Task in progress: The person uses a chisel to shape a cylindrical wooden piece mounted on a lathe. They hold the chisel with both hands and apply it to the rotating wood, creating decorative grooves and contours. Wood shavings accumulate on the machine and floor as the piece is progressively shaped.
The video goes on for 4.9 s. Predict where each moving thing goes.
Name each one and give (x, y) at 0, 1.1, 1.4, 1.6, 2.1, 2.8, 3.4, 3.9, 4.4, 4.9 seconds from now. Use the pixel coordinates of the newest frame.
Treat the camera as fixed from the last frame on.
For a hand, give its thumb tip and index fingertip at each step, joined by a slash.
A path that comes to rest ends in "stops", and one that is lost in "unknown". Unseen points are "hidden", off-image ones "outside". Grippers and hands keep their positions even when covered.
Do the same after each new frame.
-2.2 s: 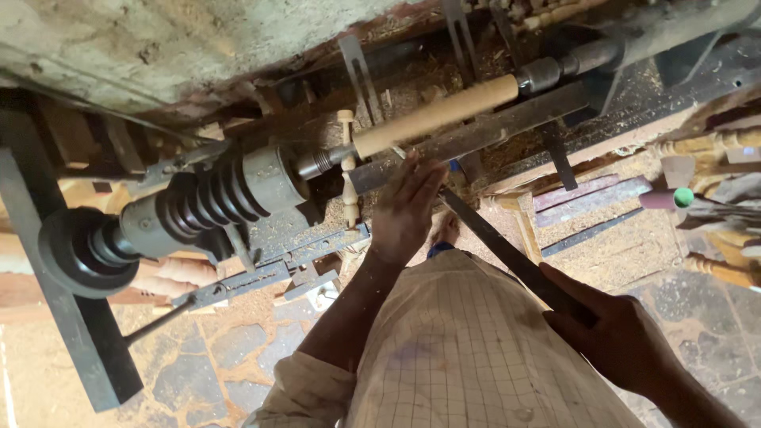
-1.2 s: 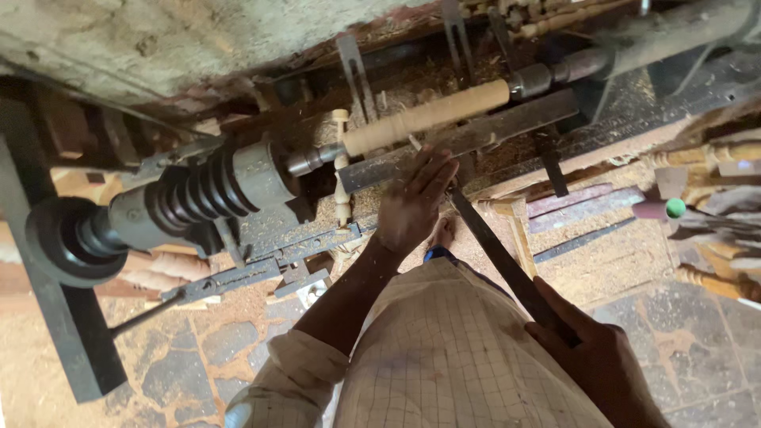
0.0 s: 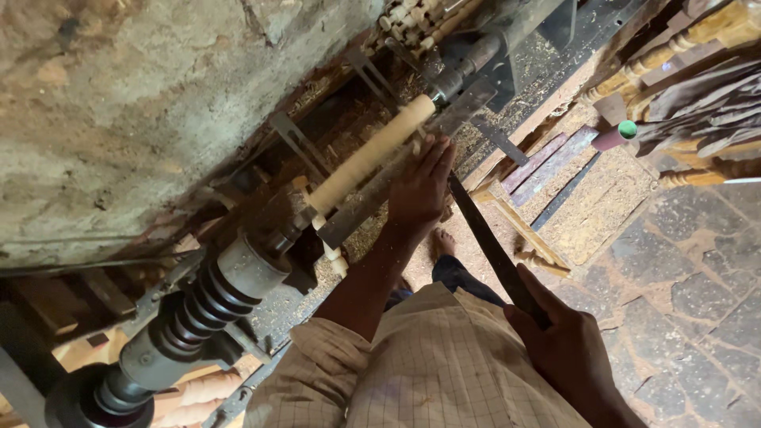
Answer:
long dark metal chisel: (479, 228) (483, 226) (482, 231) (481, 235) (483, 228) (477, 212) (461, 208) (458, 231) (452, 203) (443, 187)
left hand: (442, 168)/(451, 148) (452, 168)/(454, 156) (434, 190)/(440, 170) (425, 193)/(431, 179) (408, 192)/(414, 184) (396, 199)/(394, 187) (378, 211)/(372, 196) (382, 210)/(385, 197) (374, 206)/(372, 194) (364, 202)/(361, 192)
right hand: (506, 309)/(528, 271) (507, 313)/(531, 269) (530, 315)/(542, 270) (536, 307)/(536, 254) (553, 287)/(544, 237) (555, 248)/(536, 206) (538, 232)/(511, 192) (540, 273)/(524, 232) (533, 217)/(512, 185) (521, 185)/(480, 165)

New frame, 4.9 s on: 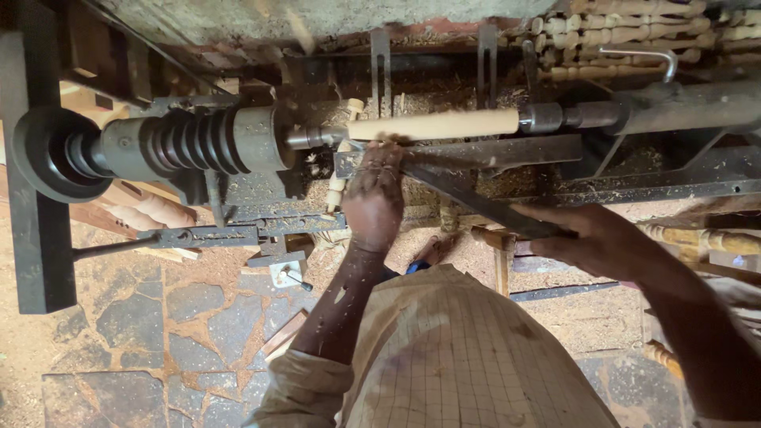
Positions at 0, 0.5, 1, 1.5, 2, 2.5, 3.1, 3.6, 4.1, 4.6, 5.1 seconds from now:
long dark metal chisel: (466, 197) (493, 233) (479, 259) (454, 262) (451, 258) (469, 230) (558, 235) (555, 258) (489, 243) (466, 252) (471, 255)
left hand: (392, 157)/(396, 146) (438, 184)/(441, 166) (452, 176)/(477, 174) (457, 178)/(474, 174) (431, 181)/(438, 170) (410, 181)/(405, 155) (503, 173)/(502, 151) (530, 176)/(537, 153) (503, 167)/(524, 152) (504, 168)/(520, 153) (457, 178)/(480, 173)
right hand: (532, 248)/(512, 204) (544, 309)/(553, 268) (486, 358)/(516, 327) (423, 348)/(471, 321) (456, 360)/(490, 322) (516, 299)/(520, 262) (611, 318)/(611, 279) (574, 357)/(596, 324) (456, 326)/(500, 309) (422, 313)/(473, 299) (455, 347)/(497, 315)

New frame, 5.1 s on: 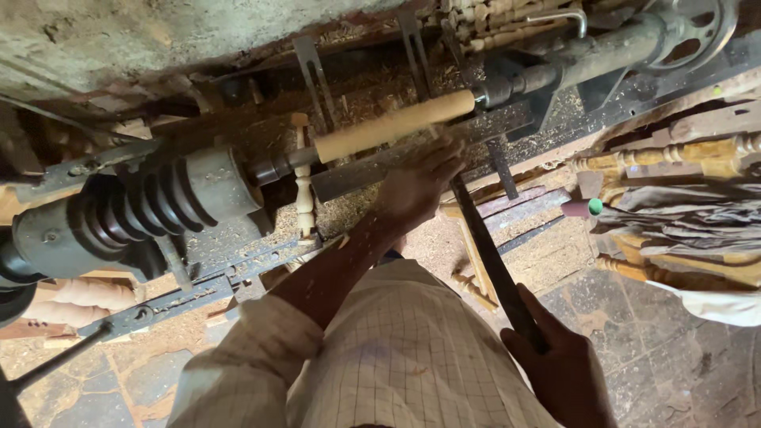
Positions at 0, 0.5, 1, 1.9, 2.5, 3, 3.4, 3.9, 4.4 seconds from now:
long dark metal chisel: (483, 240) (511, 210) (523, 178) (547, 157) (591, 191) (517, 234) (487, 237) (467, 258) (486, 204)
left hand: (444, 171)/(465, 161) (440, 156)/(442, 146) (440, 155)/(432, 144) (466, 141)/(460, 130) (520, 147)/(518, 127) (483, 154)/(504, 138) (493, 155)/(504, 142) (438, 175)/(450, 171) (423, 183)/(410, 161)
right hand: (500, 331)/(524, 287) (570, 272)/(565, 230) (583, 210)/(564, 178) (610, 180)/(585, 152) (639, 241)/(626, 201) (527, 308)/(551, 276) (477, 315)/(507, 283) (477, 341)/(500, 297) (548, 249)/(536, 214)

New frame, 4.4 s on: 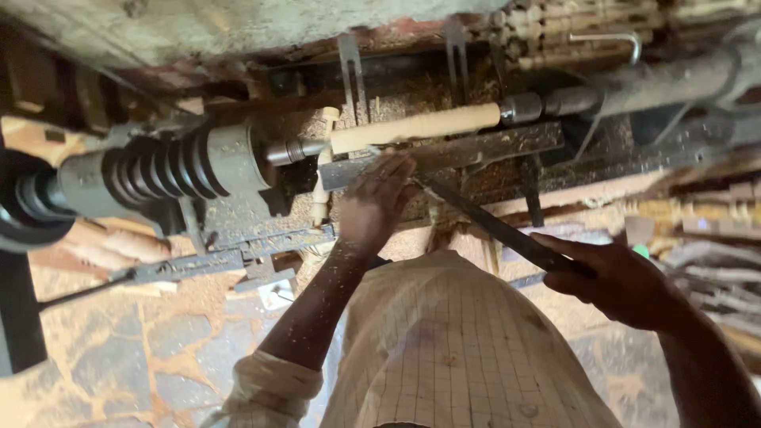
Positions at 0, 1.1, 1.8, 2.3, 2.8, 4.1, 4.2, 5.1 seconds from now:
long dark metal chisel: (484, 220) (628, 157) (610, 209) (548, 238) (461, 295) (413, 277) (373, 290) (334, 283)
left hand: (420, 187)/(411, 163) (556, 145)/(528, 135) (550, 177)/(547, 150) (515, 171)/(528, 157) (417, 258)/(432, 225) (356, 255)/(357, 225) (352, 244)/(361, 220) (330, 194)/(348, 187)
right hand: (545, 279)/(541, 241) (688, 182)/(657, 152) (669, 278)/(668, 239) (568, 324)/(593, 297) (478, 400)/(500, 371) (433, 391)/(451, 354) (392, 393)/(408, 350) (318, 399)/(354, 344)

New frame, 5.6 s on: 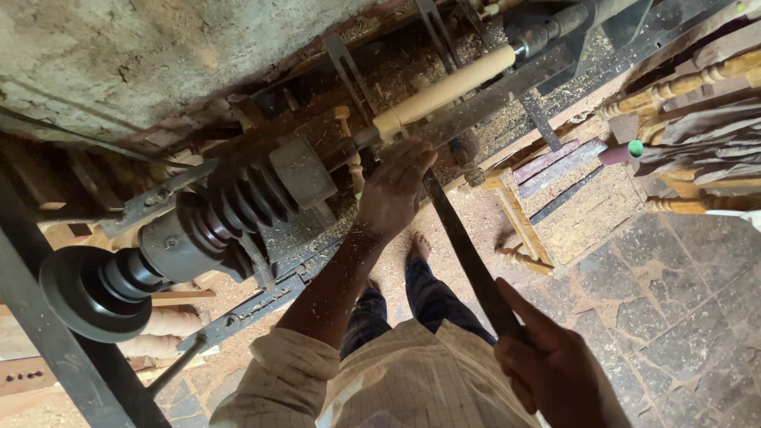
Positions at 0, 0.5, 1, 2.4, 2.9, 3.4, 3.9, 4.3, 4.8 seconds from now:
long dark metal chisel: (459, 240) (450, 240) (445, 238) (485, 233) (464, 236) (438, 247) (478, 249) (507, 218) (510, 209)
left hand: (424, 162)/(432, 153) (412, 165)/(429, 151) (409, 170)/(424, 152) (422, 167)/(431, 148) (409, 159)/(428, 145) (406, 158)/(427, 148) (431, 173)/(450, 155) (458, 146)/(468, 134) (451, 142)/(464, 125)
right hand: (502, 346)/(503, 291) (479, 344)/(482, 291) (474, 345)/(480, 293) (547, 323)/(527, 268) (506, 330)/(509, 284) (450, 343)/(466, 288) (513, 341)/(516, 290) (559, 303)/(551, 259) (570, 298)/(560, 255)

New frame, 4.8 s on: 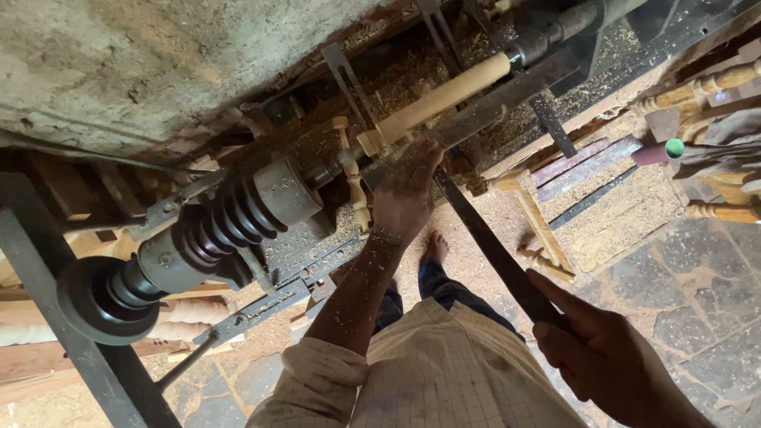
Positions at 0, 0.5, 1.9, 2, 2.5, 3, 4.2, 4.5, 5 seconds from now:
long dark metal chisel: (484, 237) (491, 232) (473, 233) (476, 229) (502, 232) (497, 231) (614, 181) (625, 171) (581, 195)
small carved wooden sample spindle: (352, 172) (352, 172) (352, 172) (352, 172) (352, 172) (352, 172) (393, 255) (467, 128) (447, 111)
left hand: (426, 165)/(438, 148) (430, 165)/(438, 147) (422, 161)/(440, 147) (424, 160)/(440, 147) (426, 157)/(441, 140) (431, 161)/(444, 144) (403, 278)/(388, 269) (464, 146)/(463, 126) (441, 127)/(442, 101)
right hand: (540, 334)/(538, 285) (550, 319)/(547, 273) (529, 339)/(530, 290) (532, 334)/(532, 285) (560, 316)/(550, 265) (548, 319)/(540, 259) (656, 293)/(669, 241) (663, 289)/(674, 242) (640, 312)/(647, 264)

